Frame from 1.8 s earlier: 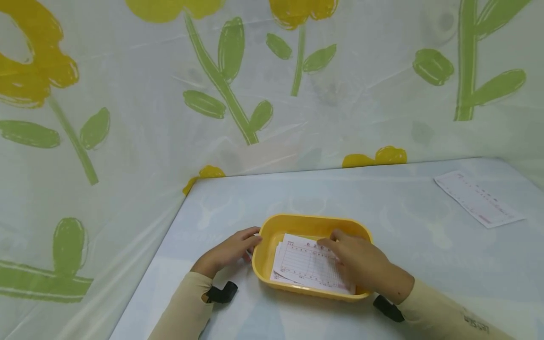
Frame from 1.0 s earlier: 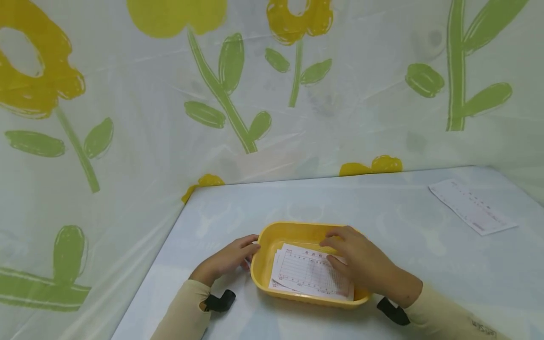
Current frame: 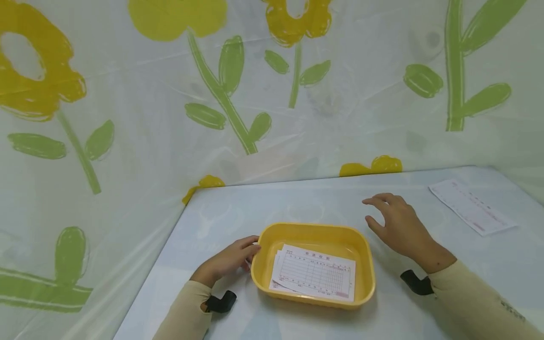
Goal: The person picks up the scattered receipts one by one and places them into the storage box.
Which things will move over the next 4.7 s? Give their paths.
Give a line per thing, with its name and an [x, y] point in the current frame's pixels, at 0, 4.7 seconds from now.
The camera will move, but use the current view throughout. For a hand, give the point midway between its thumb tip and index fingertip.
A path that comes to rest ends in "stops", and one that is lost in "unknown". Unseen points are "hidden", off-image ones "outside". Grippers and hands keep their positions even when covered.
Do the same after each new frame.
white paper receipt with red print: [472, 207] [444, 197]
right hand: [366, 213] [476, 195]

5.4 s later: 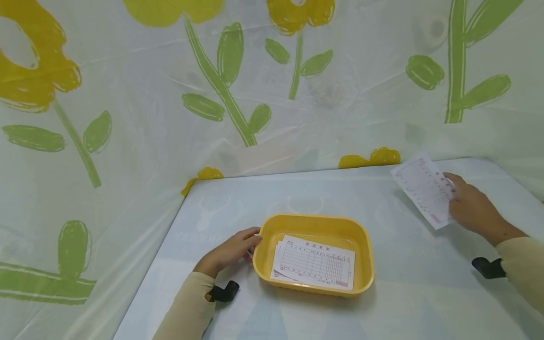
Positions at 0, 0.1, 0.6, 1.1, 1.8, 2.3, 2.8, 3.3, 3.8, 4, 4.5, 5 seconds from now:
white paper receipt with red print: [426, 192] [422, 192] [410, 195] [392, 199] [373, 209] [361, 215] [346, 221] [332, 226] [317, 230] [312, 236] [310, 249] [313, 253]
right hand: [454, 185] [451, 185] [434, 188] [413, 191] [389, 201] [378, 204] [363, 210] [347, 214] [331, 217] [324, 223] [319, 236] [320, 241]

